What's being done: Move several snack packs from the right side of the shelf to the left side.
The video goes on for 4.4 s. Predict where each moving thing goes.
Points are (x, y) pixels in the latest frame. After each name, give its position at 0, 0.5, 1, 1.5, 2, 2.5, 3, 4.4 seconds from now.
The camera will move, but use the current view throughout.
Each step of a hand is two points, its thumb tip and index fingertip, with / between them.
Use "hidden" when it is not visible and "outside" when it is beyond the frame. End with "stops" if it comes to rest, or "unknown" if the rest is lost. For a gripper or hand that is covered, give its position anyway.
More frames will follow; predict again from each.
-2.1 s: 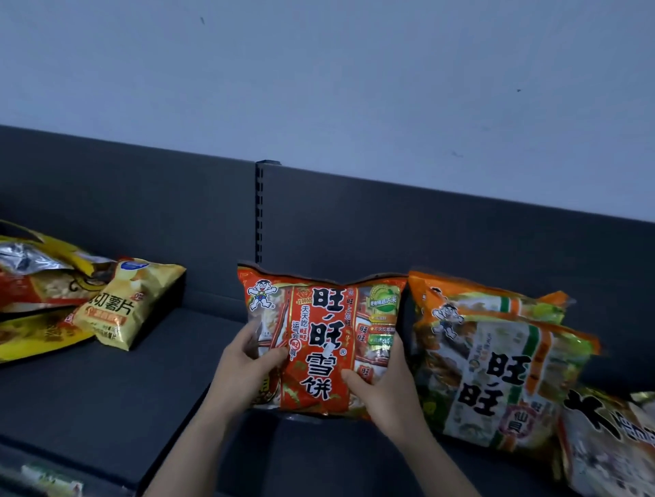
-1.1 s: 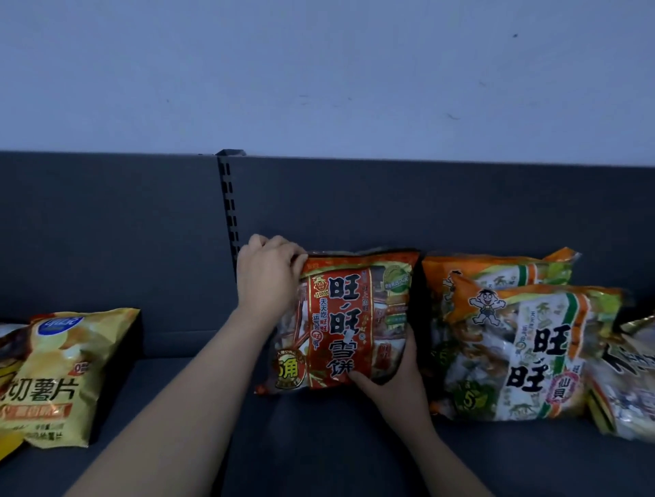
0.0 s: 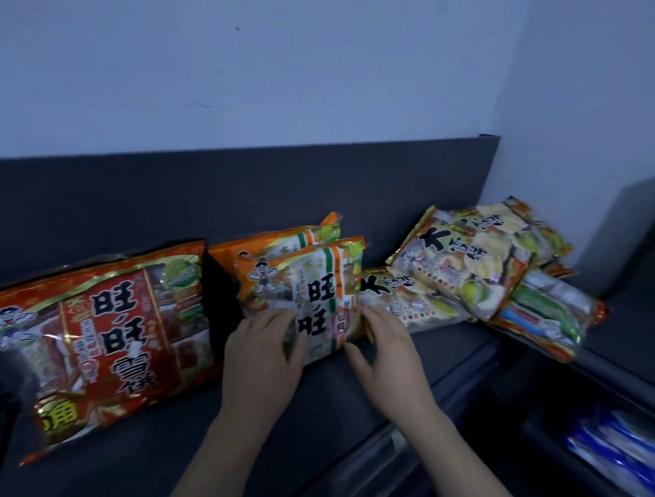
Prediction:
red snow cracker pack: (548, 313) (548, 313) (544, 318) (550, 281) (584, 260) (566, 269) (457, 256) (152, 362)
left hand: (302, 333)/(295, 314) (467, 308)/(455, 293) (545, 356)/(538, 300) (535, 288)/(551, 262) (598, 220)/(627, 225) (595, 207)/(590, 210) (500, 270)/(412, 263) (120, 462)/(27, 420)
right hand: (345, 340)/(356, 298) (514, 318)/(517, 292) (580, 315)/(575, 311) (605, 291)/(593, 259) (636, 238)/(633, 204) (640, 201)/(637, 224) (546, 192)/(532, 222) (212, 414)/(223, 357)

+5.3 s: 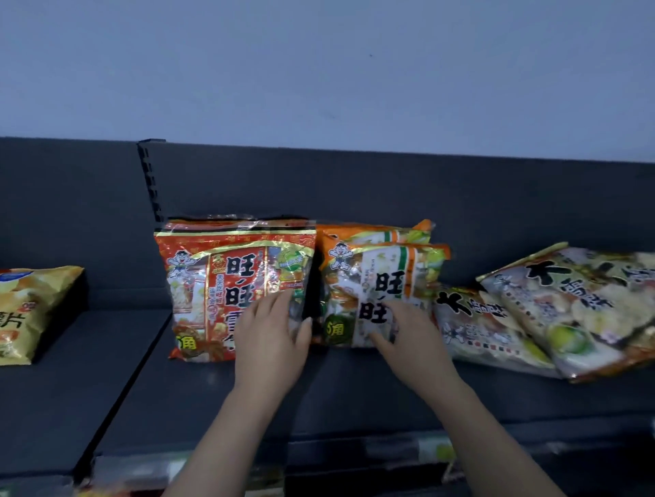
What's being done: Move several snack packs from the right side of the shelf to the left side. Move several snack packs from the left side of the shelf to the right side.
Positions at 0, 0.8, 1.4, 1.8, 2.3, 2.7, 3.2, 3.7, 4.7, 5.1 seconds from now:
white and gold big cracker pack: (481, 330) (481, 330) (481, 330) (480, 328) (508, 276) (492, 263) (492, 259) (508, 212) stops
white and gold big cracker pack: (568, 307) (561, 314) (568, 308) (557, 310) (612, 280) (615, 277) (623, 277) (524, 279) (517, 282) (517, 282)
white and gold big cracker pack: (624, 275) (624, 275) (624, 275) (624, 275) (624, 275) (624, 275) (624, 275) (624, 275) outside outside
left hand: (307, 319)/(290, 290) (565, 313)/(544, 312) (544, 320)/(522, 319) (498, 335)/(483, 350) (506, 276)/(481, 267) (481, 269)/(452, 241) (477, 264)/(444, 263) (515, 288)/(482, 263) (598, 307)/(559, 286) (625, 316)/(575, 319)
right hand: (371, 325)/(378, 297) (614, 300)/(625, 285) (606, 298)/(621, 282) (585, 299)/(596, 282) (644, 275)/outside (644, 273)/outside (652, 274)/outside (549, 282)/(556, 263) (650, 286)/outside outside

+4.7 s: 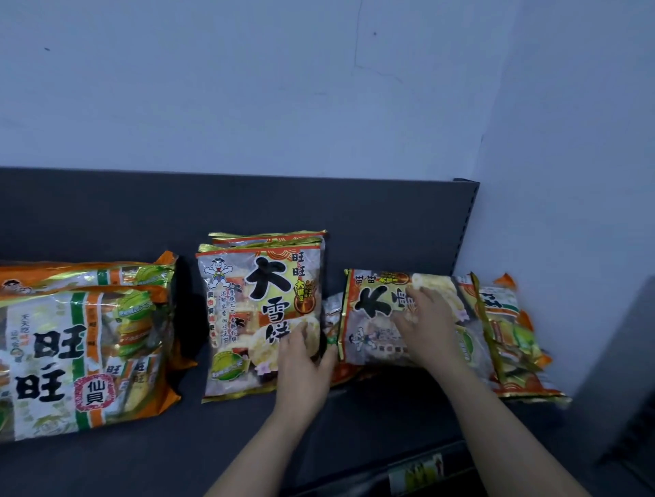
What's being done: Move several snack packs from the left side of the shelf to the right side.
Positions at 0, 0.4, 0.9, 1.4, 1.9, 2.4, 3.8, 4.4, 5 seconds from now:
red snow cracker pack: hidden hidden hidden hidden (396, 326) (396, 326) (398, 292) (396, 351) (408, 327)
white and gold big cracker pack: (409, 323) (410, 336) (405, 351) (396, 356) (266, 330) (246, 336) (247, 344) stops
left hand: (333, 343)/(308, 320) (374, 347)/(341, 353) (365, 355)/(328, 347) (375, 356)/(313, 306) (242, 338)/(207, 298) (237, 362)/(189, 305) (357, 277)/(339, 258) (383, 356)/(337, 334) (385, 367)/(329, 311)
right hand: (394, 311)/(406, 289) (433, 346)/(448, 332) (414, 355)/(443, 301) (400, 359)/(449, 326) (295, 356)/(330, 327) (291, 374)/(314, 343) (458, 239)/(456, 231) (435, 303)/(455, 287) (440, 353)/(470, 315)

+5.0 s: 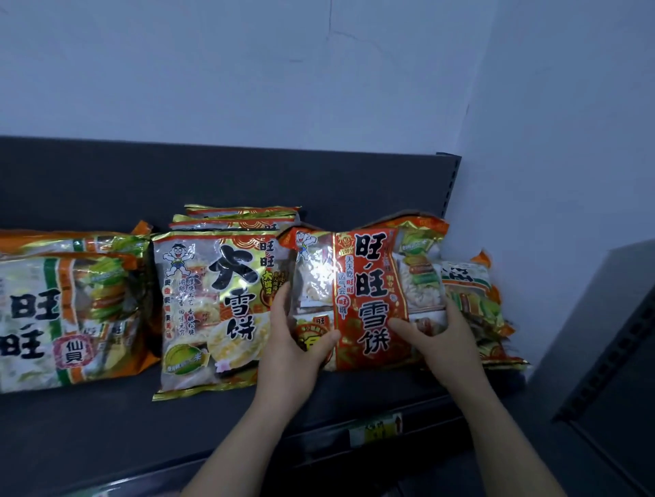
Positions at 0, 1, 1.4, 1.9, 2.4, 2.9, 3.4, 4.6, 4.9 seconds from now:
red snow cracker pack: (368, 295) outside outside outside outside outside outside hidden hidden
orange senbei cracker pack: (473, 297) (473, 297) (473, 297) (473, 297) (473, 297) (473, 297) (473, 297) (473, 297) (435, 292)
left hand: (339, 330)/(288, 278) outside outside outside outside outside outside (334, 347)/(333, 309) (385, 309)/(374, 281)
right hand: (392, 317)/(428, 284) outside outside outside outside outside outside (423, 397)/(444, 383) (464, 340)/(482, 330)

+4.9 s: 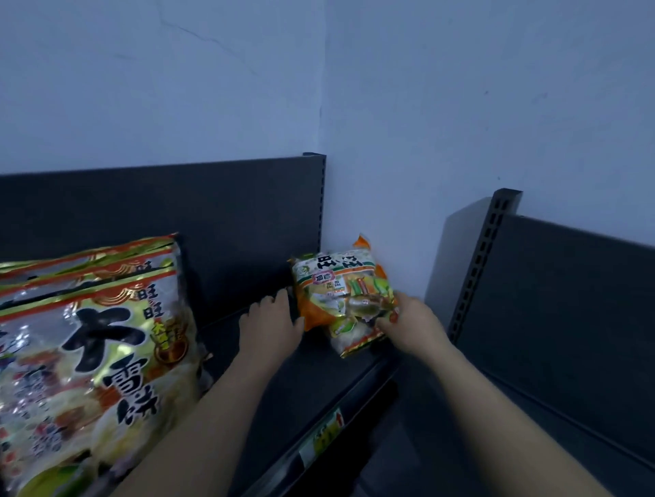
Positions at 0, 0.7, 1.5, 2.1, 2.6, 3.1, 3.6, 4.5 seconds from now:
white and gold big cracker pack: (97, 384) (97, 384) (97, 384) (97, 384) (97, 384) (97, 384) (97, 384) (116, 377)
orange senbei cracker pack: (341, 285) (335, 294) (342, 312) (264, 354) outside outside outside outside
left hand: (302, 314)/(283, 291) (341, 324)/(322, 321) (327, 320)/(297, 306) (247, 416)/(181, 396) outside outside outside (106, 374)/outside
right hand: (376, 319)/(385, 305) (391, 302)/(378, 294) (375, 309)/(376, 295) (328, 334)/(335, 302) outside/(59, 411) outside outside (145, 390)/(173, 300)

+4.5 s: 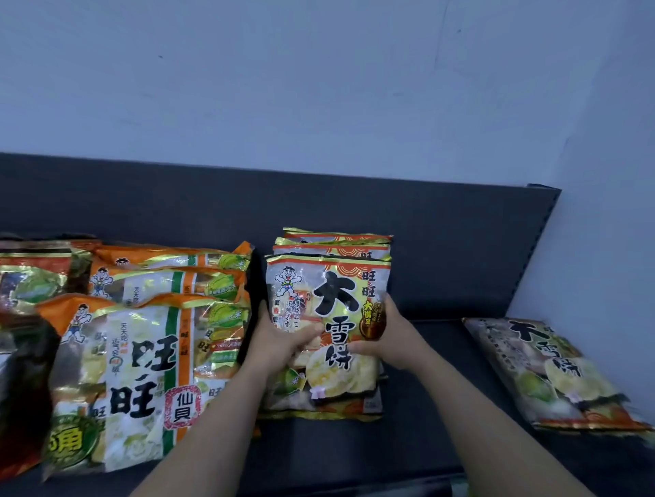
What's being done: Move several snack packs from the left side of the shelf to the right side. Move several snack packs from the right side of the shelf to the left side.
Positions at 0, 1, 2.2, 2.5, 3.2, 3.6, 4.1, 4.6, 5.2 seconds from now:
white and gold big cracker pack: (336, 236) (390, 235) stops
white and gold big cracker pack: (333, 249) (393, 247) stops
white and gold big cracker pack: (327, 330) (404, 321) (410, 260) stops
white and gold big cracker pack: (548, 371) (548, 371) (543, 354) (477, 315) (405, 338) (418, 342) (428, 344) stops
orange senbei cracker pack: (143, 381) (143, 381) (143, 381) (143, 381) (143, 381) (143, 381) (143, 381) (193, 364) (223, 359)
orange senbei cracker pack: (164, 284) (164, 284) (164, 284) (164, 284) (164, 284) (164, 284) (164, 284) (171, 278) (197, 272)
left hand: (329, 324)/(272, 294) (420, 318)/(349, 280) (556, 354)/(517, 310) (500, 353)/(453, 294) (410, 398)/(362, 336) (390, 365)/(342, 318) (187, 364)/(92, 322) (142, 341)/(94, 300) (182, 325)/(140, 298)
right hand: (346, 349)/(376, 289) (433, 331)/(451, 287) (575, 370)/(585, 362) (524, 352)/(544, 311) (436, 395)/(469, 340) (411, 364)/(446, 310) (216, 373)/(277, 308) (161, 362)/(232, 272) (192, 354)/(262, 264)

